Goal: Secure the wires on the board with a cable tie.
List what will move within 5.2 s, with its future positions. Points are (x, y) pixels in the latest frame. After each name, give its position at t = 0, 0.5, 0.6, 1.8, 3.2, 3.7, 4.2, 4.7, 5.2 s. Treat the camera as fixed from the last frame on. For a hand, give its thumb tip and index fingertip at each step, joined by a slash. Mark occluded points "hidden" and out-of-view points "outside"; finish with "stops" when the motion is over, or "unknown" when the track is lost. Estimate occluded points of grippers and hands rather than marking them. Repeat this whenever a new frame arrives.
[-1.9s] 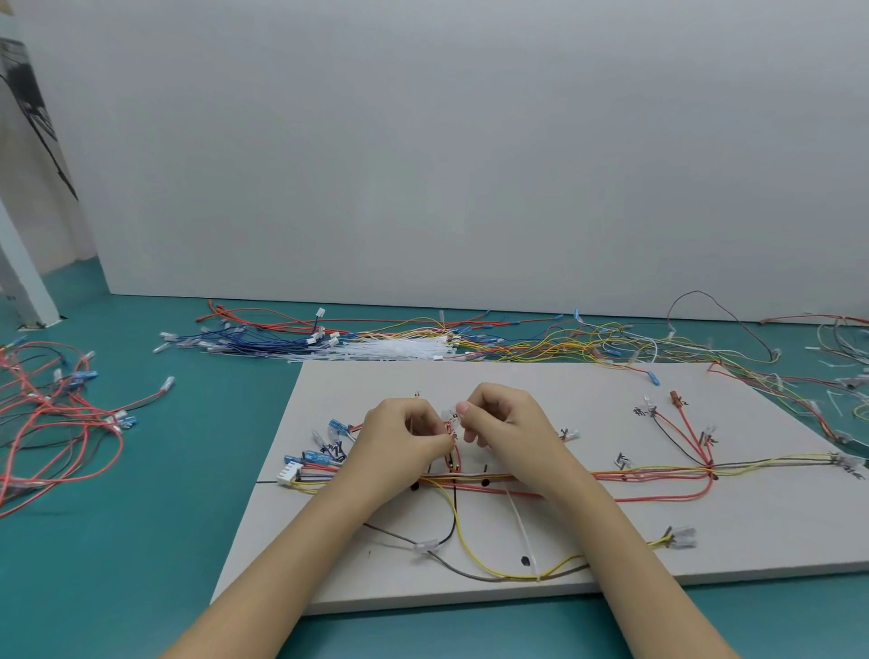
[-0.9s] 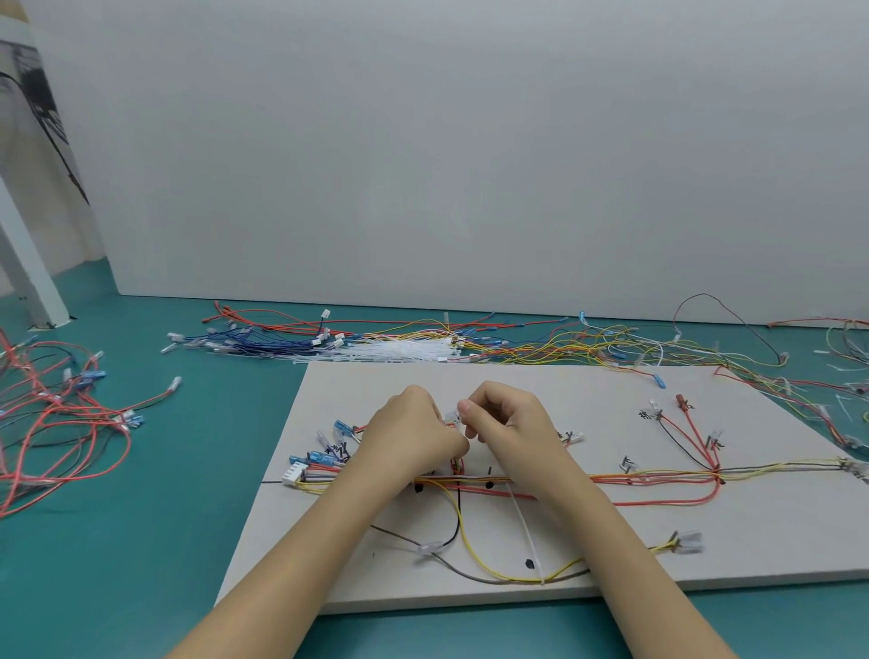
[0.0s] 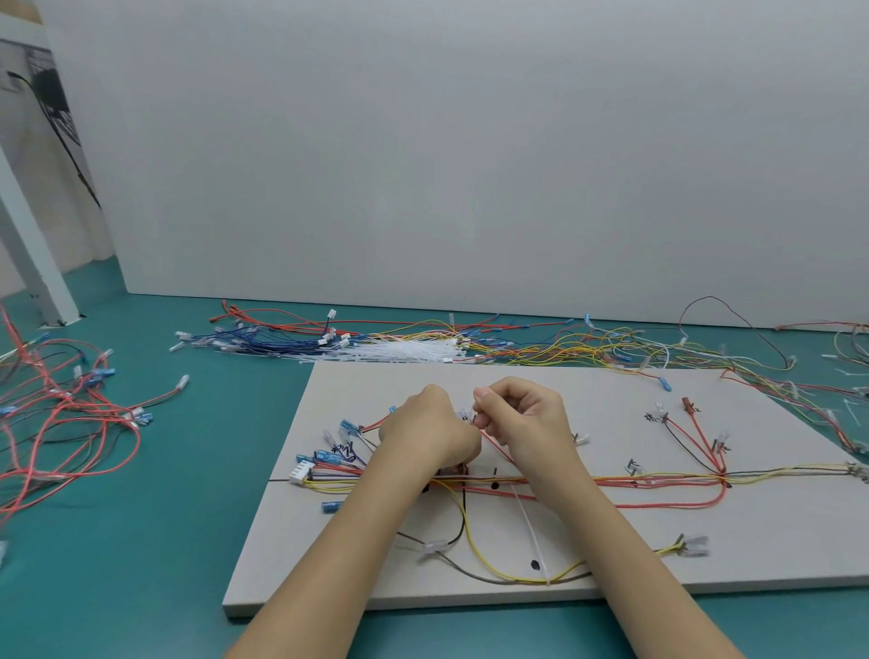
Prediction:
white cable tie: hidden hidden hidden hidden (468, 420) (388, 407) hidden hidden hidden
left hand: (464, 436)/(446, 424) (462, 445)/(445, 438) (461, 449)/(443, 444) (302, 381)/(309, 348) (463, 393)/(464, 403) (402, 411)/(401, 401) (493, 490)/(473, 454) (479, 463)/(475, 462) (477, 459)/(480, 462)
right hand: (477, 389)/(475, 410) (482, 387)/(479, 409) (482, 389)/(479, 411) (479, 411)/(478, 431) (491, 372)/(477, 378) (518, 411)/(525, 421) stops

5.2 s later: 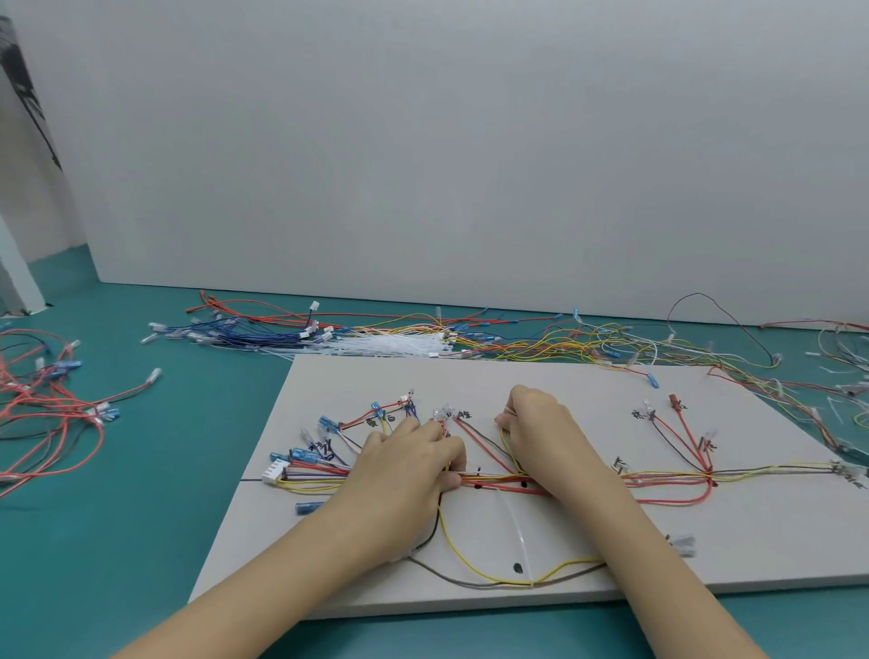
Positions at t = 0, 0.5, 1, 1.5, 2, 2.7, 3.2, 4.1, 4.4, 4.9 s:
white board with wire harness: (538, 473) (508, 469) (506, 469) (494, 464) stops
white cable tie: hidden hidden hidden hidden (423, 403) (469, 383) (487, 357) (415, 438) stops
left hand: (460, 459)/(463, 462) (418, 450)/(416, 453) (416, 449)/(415, 454) (406, 453)/(404, 456) (427, 397)/(425, 403) (408, 390)/(400, 408) (406, 465)/(403, 444) (411, 460)/(411, 458) (408, 478)/(417, 472) (425, 501)/(418, 473)
right hand: (505, 408)/(514, 418) (476, 407)/(482, 415) (480, 412)/(479, 419) (455, 404)/(464, 412) (426, 403)/(418, 432) (472, 383)/(463, 374) (495, 347)/(494, 333) (419, 401)/(410, 396) (413, 406)/(408, 398) (414, 409)/(409, 403)

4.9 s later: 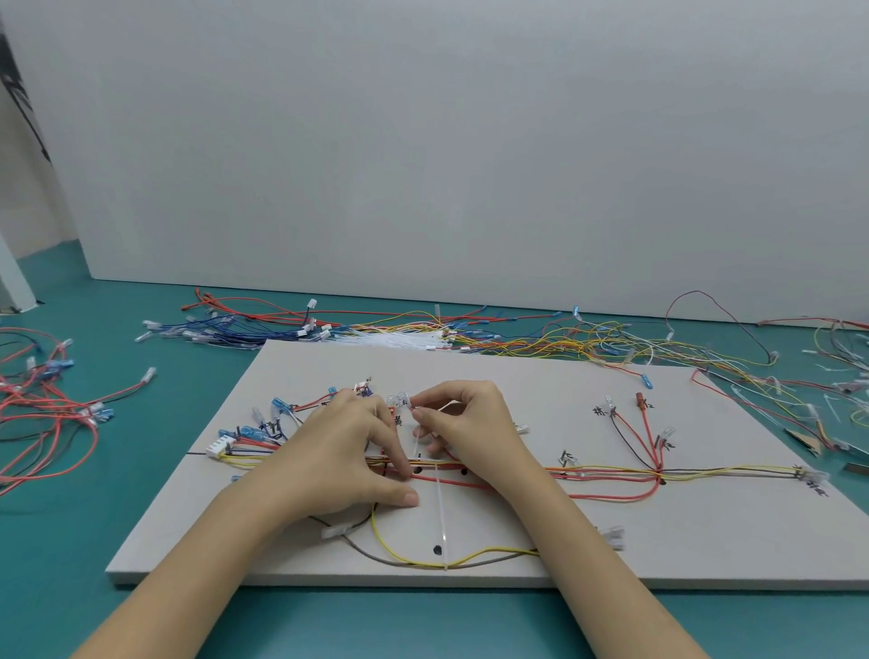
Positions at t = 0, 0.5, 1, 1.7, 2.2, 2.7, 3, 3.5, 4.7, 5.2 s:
left hand: (428, 502)/(421, 473) (424, 495)/(427, 474) (420, 415)/(414, 421) (420, 418)/(424, 433) (427, 435)/(431, 448) (420, 434)/(425, 446) (420, 434)/(425, 448) (424, 435)/(428, 448) (389, 406)/(395, 414) (424, 435)/(417, 446)
right hand: (415, 409)/(410, 402) (417, 410)/(412, 407) (418, 428)/(414, 419) (423, 436)/(415, 421) (422, 427)/(416, 422) (418, 427)/(414, 427) (419, 428)/(415, 428) (418, 431)/(414, 426) (417, 437)/(412, 418) (415, 435)/(416, 424)

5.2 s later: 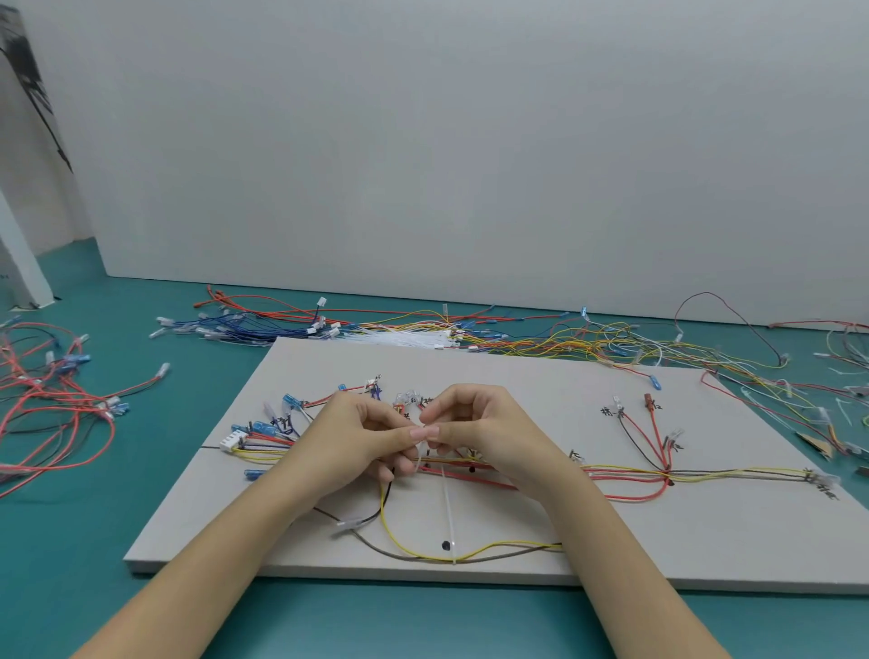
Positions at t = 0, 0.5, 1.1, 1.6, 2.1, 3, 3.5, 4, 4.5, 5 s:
left hand: (432, 432)/(425, 443) (429, 439)/(429, 442) (422, 441)/(426, 448) (423, 452)/(427, 460) (421, 451)/(426, 461) (418, 454)/(422, 462) (428, 452)/(424, 457) (327, 322)/(332, 319) (364, 342)/(356, 344) (336, 337)/(347, 344)
right hand: (423, 432)/(424, 421) (432, 428)/(432, 418) (419, 422)/(426, 424) (419, 407)/(425, 412) (415, 419)/(426, 425) (415, 423)/(431, 430) (416, 405)/(432, 426) (461, 386)/(448, 401) (445, 390)/(437, 414) (443, 392)/(434, 419)

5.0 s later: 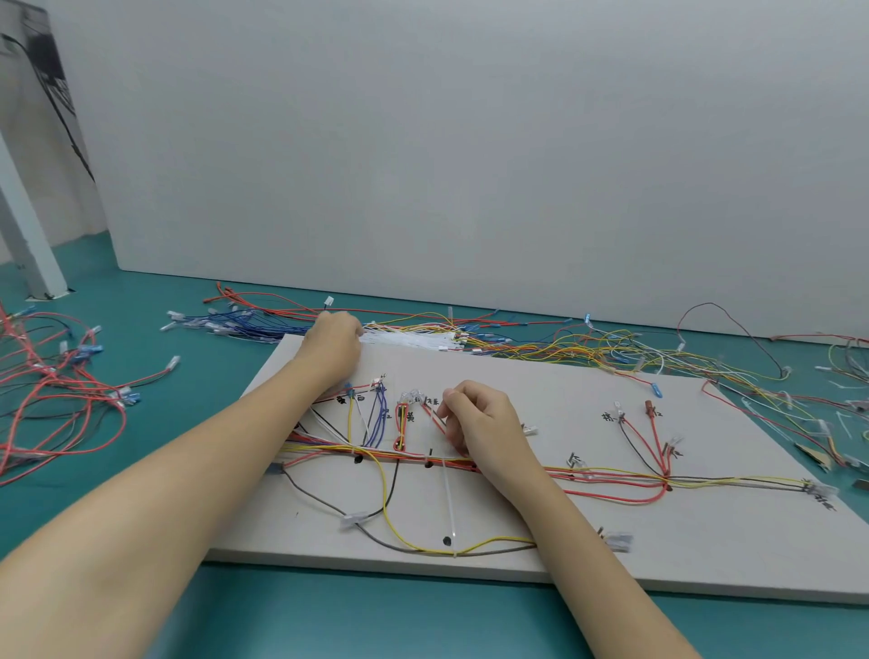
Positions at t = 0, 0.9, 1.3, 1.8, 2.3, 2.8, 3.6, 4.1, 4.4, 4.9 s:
white cable tie: hidden (365, 311) (441, 331) (455, 371) (503, 367) (480, 403) (469, 402) (484, 410) (477, 422) (472, 426)
left hand: (342, 335)/(353, 342) (356, 313)/(359, 311) (430, 328)/(432, 331) (455, 371)/(458, 374) (480, 444)/(476, 439) (481, 444)/(470, 439) (487, 456)/(476, 456) (477, 454)/(477, 450) stops
right hand: (447, 391)/(438, 417) (453, 390)/(442, 414) (476, 357)/(467, 360) (461, 371)/(456, 372) (502, 369)/(506, 363) (486, 390)/(479, 376) (475, 403)/(467, 393) (479, 420)/(482, 413) (475, 426)/(477, 420) (475, 431)/(474, 426)

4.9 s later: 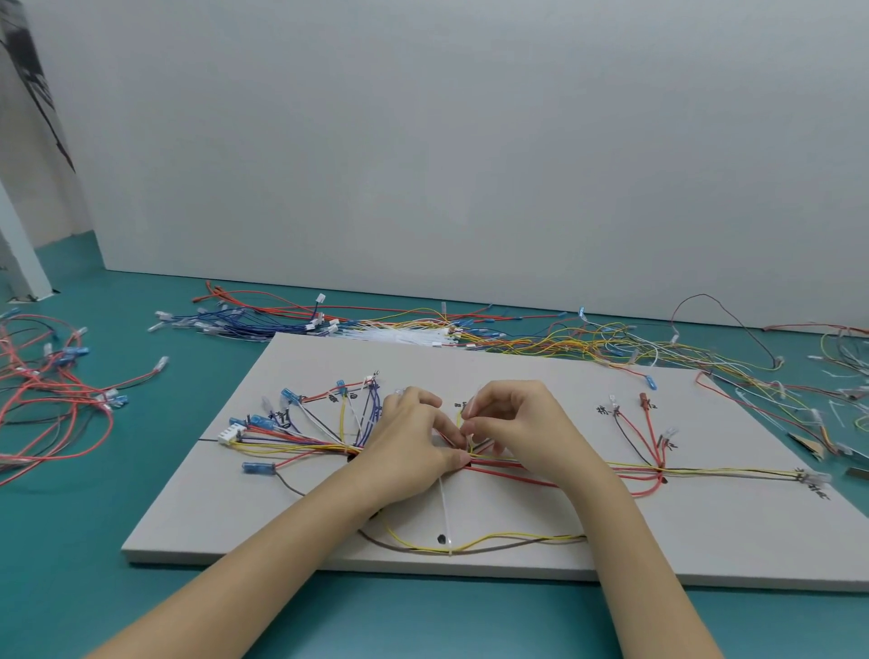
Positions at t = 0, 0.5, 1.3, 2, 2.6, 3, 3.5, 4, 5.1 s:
white cable tie: (467, 423) (459, 419) (460, 420) (466, 414) (463, 414) (466, 416) (459, 439) (461, 433) (481, 425)
left hand: (473, 452)/(468, 447) (464, 452)/(468, 444) (465, 451)/(469, 441) (465, 451)/(468, 438) (465, 453)/(466, 443) (471, 460)/(471, 442) (469, 459)/(455, 428) (469, 466)/(464, 452) (473, 438)/(471, 447)
right hand: (470, 427)/(468, 422) (463, 424)/(456, 423) (475, 427)/(461, 428) (468, 428)/(465, 429) (466, 427)/(461, 426) (468, 427)/(464, 428) (466, 439)/(468, 448) (463, 421)/(462, 426) (476, 435)/(475, 431)

